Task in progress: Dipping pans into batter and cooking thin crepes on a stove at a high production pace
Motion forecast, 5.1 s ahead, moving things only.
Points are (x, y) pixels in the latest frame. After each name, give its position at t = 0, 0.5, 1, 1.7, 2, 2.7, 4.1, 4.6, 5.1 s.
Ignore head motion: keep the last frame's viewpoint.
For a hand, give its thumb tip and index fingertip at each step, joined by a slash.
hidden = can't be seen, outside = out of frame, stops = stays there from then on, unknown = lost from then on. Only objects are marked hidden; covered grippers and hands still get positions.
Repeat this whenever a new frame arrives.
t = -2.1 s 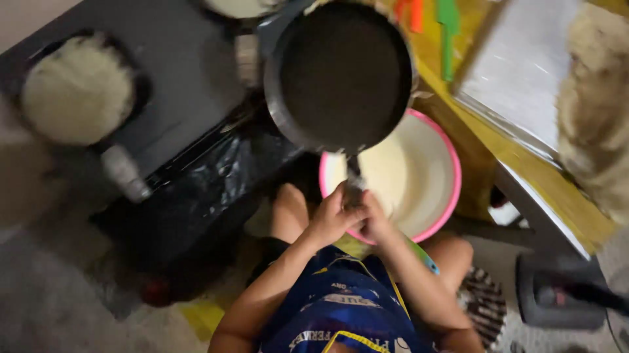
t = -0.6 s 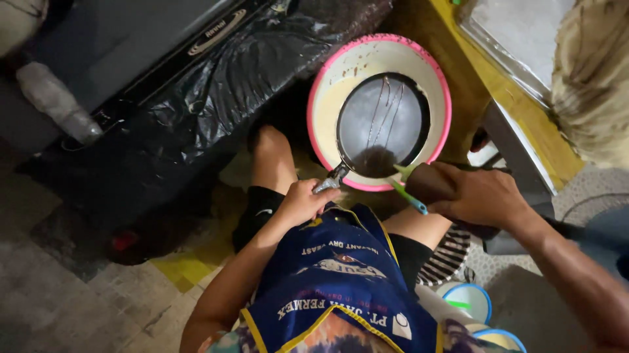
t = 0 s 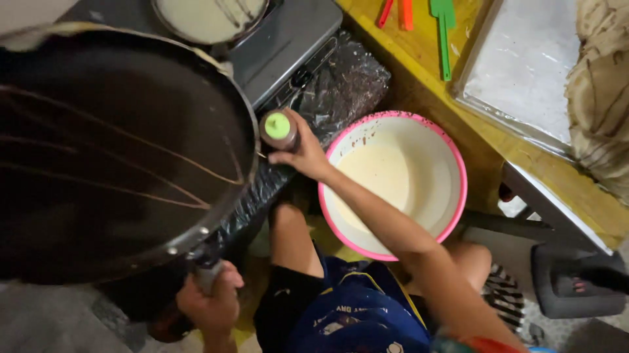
black crepe pan: (113, 152) (349, 88) (494, 233) (476, 301) (476, 301) (477, 305) (472, 311) (497, 313) (332, 149)
green plastic spatula: (443, 31) (472, 36) (499, 300) (510, 331) (493, 322) (486, 339) (493, 336) (482, 344) (451, 75)
left hand: (229, 275)/(231, 274) (335, 206)/(332, 208) (432, 277)/(420, 284) (426, 309)/(408, 307) (431, 315)/(411, 310) (436, 318)/(416, 303) (430, 322)/(411, 315) (438, 317)/(421, 315) (317, 248)/(316, 254)
right hand: (280, 156)/(292, 110) (454, 66)/(464, 54) (472, 311)/(482, 302) outside/(482, 344) (464, 338)/(466, 331) outside/(466, 349) outside/(486, 339) outside (445, 126)/(454, 106)

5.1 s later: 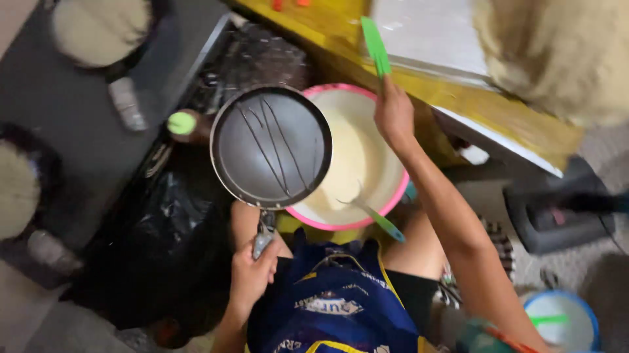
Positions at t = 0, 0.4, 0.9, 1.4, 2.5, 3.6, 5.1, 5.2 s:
black crepe pan: (271, 148) (270, 156) (303, 170) (317, 167) (342, 135) (360, 169) (308, 177) (304, 184)
green plastic spatula: (375, 47) (334, 15) stops
ladle with green handle: (371, 213) (371, 213) (381, 189) (378, 190) (368, 174) (426, 149) hidden hidden
left hand: (276, 245)/(278, 250) (266, 245)/(268, 257) (285, 234)/(270, 247) (296, 218)/(291, 231) (327, 200)/(331, 216) (325, 233)/(318, 240) (299, 241)/(301, 249) (298, 242)/(303, 257)
right hand: (384, 98)/(387, 76) (349, 121)/(352, 103) (424, 198)/(424, 198) (442, 221)/(439, 198) (436, 221)/(428, 198) (464, 207)/(472, 188) (163, 182)/(177, 165) (163, 188)/(173, 173)

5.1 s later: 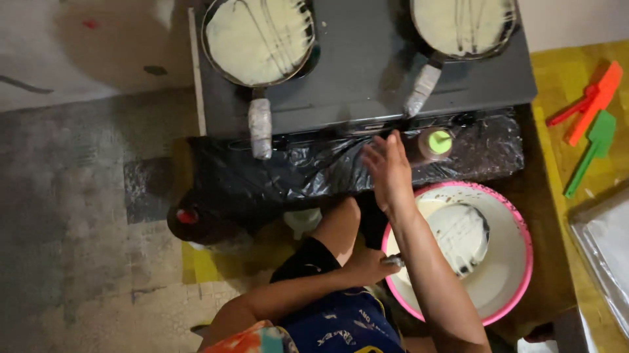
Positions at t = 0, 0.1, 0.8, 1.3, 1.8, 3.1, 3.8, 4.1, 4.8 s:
black crepe pan: (456, 240) (454, 244) (502, 249) (481, 16) (450, 98) stops
black crepe pan: (463, 22) (463, 22) (480, 7) outside outside (502, 135) (417, 197) (468, 268) (444, 208)
chocolate squeeze bottle with green cap: (430, 146) (430, 146) (430, 146) (430, 146) (430, 146) hidden (509, 239) (534, 314) (530, 285)
left hand: (396, 270)/(381, 273) (401, 274)/(384, 284) (418, 266)/(397, 273) (429, 74)/(421, 94) (417, 56)/(395, 64) (458, 292)/(444, 248) (364, 261)/(349, 264) (398, 298)/(383, 296) (377, 269)/(367, 274)
right hand: (395, 142)/(392, 132) (383, 143)/(379, 132) (460, 42)/(444, 45) outside outside (466, 265)/(429, 265) (475, 223)/(510, 213) (492, 314)/(517, 292) (497, 272)/(533, 267)

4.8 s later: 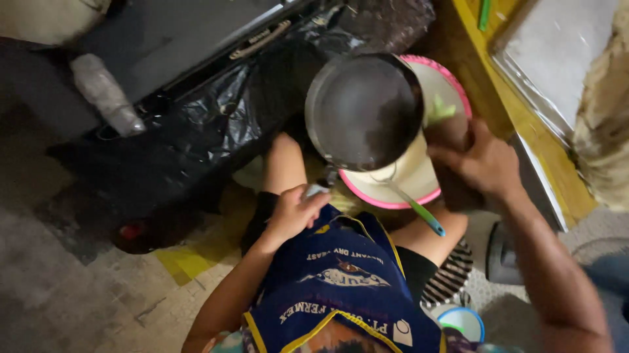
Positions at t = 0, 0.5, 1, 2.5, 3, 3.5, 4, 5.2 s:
black crepe pan: (365, 112) (266, 86) (394, 142) (428, 115) (439, 171) (468, 172) (429, 149) (407, 162)
chocolate squeeze bottle with green cap: (454, 152) (349, 52) (338, 56) stops
ladle with green handle: (408, 201) (417, 196) (425, 190) (476, 173) (468, 176) (492, 176) (487, 190) hidden
left hand: (326, 198)/(320, 207) (276, 217)/(267, 225) (347, 196)/(326, 197) (395, 194)/(387, 205) (402, 198)/(382, 201) (401, 214)/(387, 217) (377, 192)/(358, 186) (332, 185)/(331, 172)
right hand: (433, 153)/(465, 134) (334, 112)/(366, 74) (450, 211)/(452, 203) (514, 243)/(522, 221) (489, 233)/(502, 217) (519, 248)/(534, 228) (497, 237)/(507, 228) (163, 107)/(167, 113)

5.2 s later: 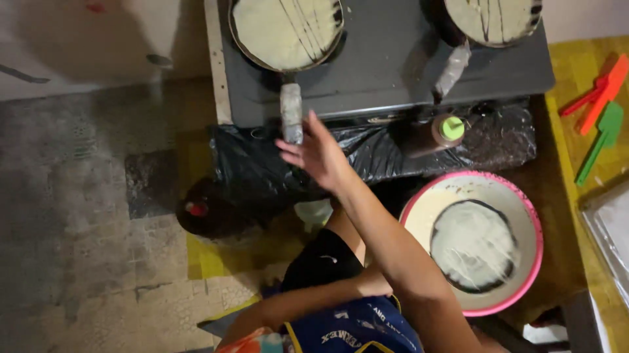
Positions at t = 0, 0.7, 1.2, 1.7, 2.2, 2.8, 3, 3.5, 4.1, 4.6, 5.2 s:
black crepe pan: (474, 246) (296, 16) (300, 30) stops
black crepe pan: (286, 27) (493, 81) outside outside (432, 110) (321, 144) (401, 195) (455, 269) (324, 100) (408, 175) (438, 215)
chocolate squeeze bottle with green cap: (437, 135) (437, 135) (437, 135) (437, 135) (452, 142) (469, 149) (496, 230) (503, 345) (451, 179) (404, 113) (404, 113)
ladle with green handle: hidden (455, 301) (455, 301) (455, 301) (455, 301) (455, 301) (455, 301) (455, 301) (455, 301) (445, 267) (521, 321)
left hand: (393, 236)/(396, 224) (285, 92)/(288, 103) (242, 75)/(244, 68) (334, 151)/(322, 126) (479, 285)/(470, 257) (323, 245)/(305, 236) (364, 260)/(351, 254) (408, 305)/(392, 296) (346, 223)/(329, 217) (376, 261)/(354, 252) (397, 244)/(381, 231)
right hand: (309, 118)/(300, 122) (527, 227)/(495, 194) outside outside (468, 246)/(434, 234) (442, 135)/(484, 140) (475, 230)/(508, 210) (487, 336)/(508, 318) (434, 181)/(468, 164) (420, 271)/(436, 257) outside/(534, 352)

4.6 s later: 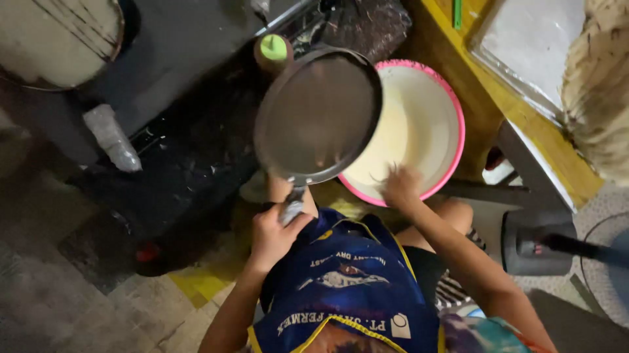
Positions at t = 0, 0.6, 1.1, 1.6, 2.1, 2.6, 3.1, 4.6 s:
black crepe pan: (318, 116) (391, 141) (398, 125) (386, 120) (428, 156) (445, 153) (447, 157) (382, 138)
ladle with green handle: (393, 178) (460, 188) (456, 162) (461, 146) (461, 159) (485, 156) (459, 151) (410, 200)
left hand: (316, 218)/(293, 222) (340, 185)/(321, 182) (362, 163)/(351, 177) (362, 181)/(364, 196) (395, 179)/(379, 194) (392, 204)/(381, 210) (392, 203)/(381, 211) (347, 180)/(341, 176)
right hand: (384, 190)/(391, 169) (499, 211)/(497, 203) (490, 202)/(492, 180) (488, 194)/(498, 167) (478, 209)/(487, 190) (497, 215)/(509, 196) (478, 203)/(491, 188) (311, 19)/(305, 34)

